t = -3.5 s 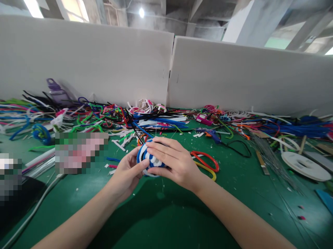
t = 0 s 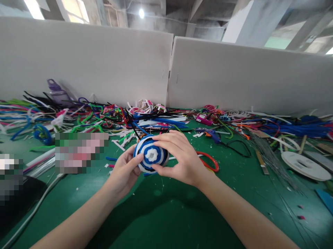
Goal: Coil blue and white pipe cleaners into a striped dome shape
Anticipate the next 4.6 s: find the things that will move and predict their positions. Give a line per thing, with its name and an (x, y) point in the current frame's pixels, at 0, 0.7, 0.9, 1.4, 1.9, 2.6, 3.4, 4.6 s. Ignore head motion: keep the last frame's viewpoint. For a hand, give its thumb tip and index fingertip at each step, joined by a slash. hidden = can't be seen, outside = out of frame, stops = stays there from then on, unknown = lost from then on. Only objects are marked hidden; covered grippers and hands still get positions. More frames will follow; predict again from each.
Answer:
blue and white striped pipe cleaner dome: (151, 154) (148, 149) (149, 146) (152, 145) (151, 146) (152, 152) (150, 150) (149, 151)
right hand: (154, 165)/(153, 146) (158, 159)/(161, 150) (155, 159)/(159, 146) (154, 155)/(162, 141) (154, 156)/(162, 143) (156, 164)/(154, 145) (159, 155)/(159, 139) (164, 149)/(159, 149)

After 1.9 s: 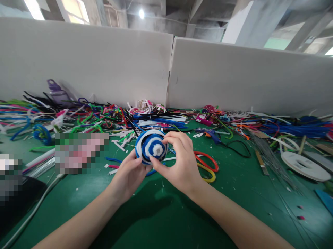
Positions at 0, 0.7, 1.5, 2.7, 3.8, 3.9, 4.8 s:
blue and white striped pipe cleaner dome: (151, 147) (152, 153) (150, 150) (149, 151) (151, 152) (152, 152) (183, 136)
left hand: (145, 155)/(148, 141) (147, 153)/(148, 146) (144, 149)/(145, 143) (145, 151)/(145, 141) (148, 156)/(146, 144) (148, 156)/(147, 145) (130, 151)/(132, 142)
right hand: (154, 157)/(162, 143) (156, 164)/(154, 145) (159, 156)/(159, 139) (164, 149)/(159, 149) (153, 165)/(150, 142) (151, 168)/(150, 140) (189, 133)/(184, 120)

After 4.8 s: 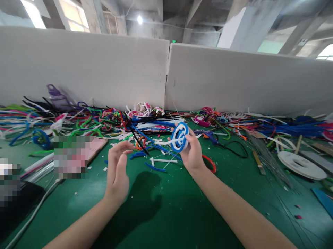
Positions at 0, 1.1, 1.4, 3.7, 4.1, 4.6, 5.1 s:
blue and white striped pipe cleaner dome: (180, 138) (152, 162) (152, 160) (171, 157) (176, 150) (171, 155) (159, 149)
left hand: (127, 153)/(129, 144) (150, 157)/(148, 164) (147, 157)/(146, 163) unknown
right hand: (185, 134)/(180, 123) (157, 155)/(156, 158) (157, 157)/(161, 165) (175, 156)/(177, 162) (180, 150)/(180, 155) (176, 153)/(173, 153) (184, 151)/(178, 147)

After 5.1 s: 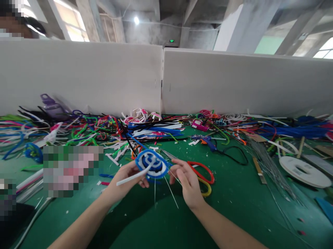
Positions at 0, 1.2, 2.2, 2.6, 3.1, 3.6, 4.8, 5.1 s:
blue and white striped pipe cleaner dome: (152, 164) (145, 176) (146, 178) (146, 183) (145, 179) (146, 180) (150, 191) (148, 190)
left hand: (147, 171)/(146, 170) (127, 178)/(142, 165) (140, 193)/(145, 165) (140, 199)/(146, 173) (135, 194)/(144, 168) (139, 183)/(153, 171) (145, 193)/(157, 181) (142, 192)/(154, 184)
right hand: (177, 167)/(172, 161) (181, 163)/(179, 160) (159, 186)/(155, 172) (161, 185)/(154, 180) (162, 189)/(155, 177) (157, 192)/(149, 190) (159, 181)/(151, 168) (156, 180)/(149, 167)

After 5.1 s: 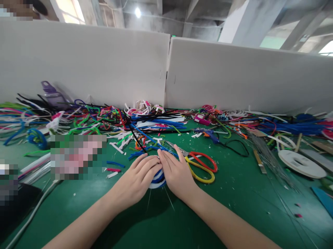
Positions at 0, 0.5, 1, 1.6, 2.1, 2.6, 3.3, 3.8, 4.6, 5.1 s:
long white pipe cleaner: hidden hidden hidden hidden hidden hidden hidden (159, 107) (154, 107) (167, 122)
left hand: (151, 174)/(163, 167) (141, 181)/(160, 164) (145, 186)/(162, 170) (137, 164)/(146, 156) (137, 163)/(146, 157) (137, 163)/(146, 157) (134, 161)/(143, 157) (134, 161)/(144, 157) (138, 161)/(145, 154) (129, 155)/(135, 149)
right hand: (164, 164)/(157, 152) (173, 176)/(165, 155) (183, 149)/(174, 145) (170, 124)/(169, 122) (165, 125)/(163, 124) (161, 122)/(156, 120) (154, 122)/(153, 123) (154, 112)/(152, 111) (157, 102)/(160, 98) (159, 114)/(153, 123)

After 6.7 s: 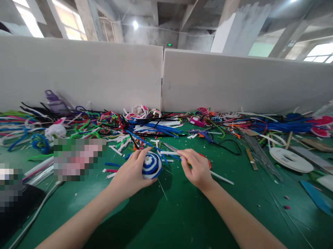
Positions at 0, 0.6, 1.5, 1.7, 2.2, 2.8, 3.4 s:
blue and white striped pipe cleaner dome: (150, 165) (132, 144) stops
long white pipe cleaner: (197, 165) (199, 165) (184, 167) (181, 164) (179, 171) (179, 173) (180, 169)
left hand: (154, 175)/(151, 148) (138, 153)/(130, 129) (167, 173)/(165, 179) (163, 169)/(162, 175) (161, 167)/(160, 172) (157, 165)/(158, 167) (158, 165)/(157, 167)
right hand: (183, 158)/(177, 152) (184, 158)/(178, 152) (170, 168)/(167, 163) (170, 164)/(169, 160) (164, 171)/(157, 165) (162, 172)/(159, 172) (168, 167)/(169, 162)

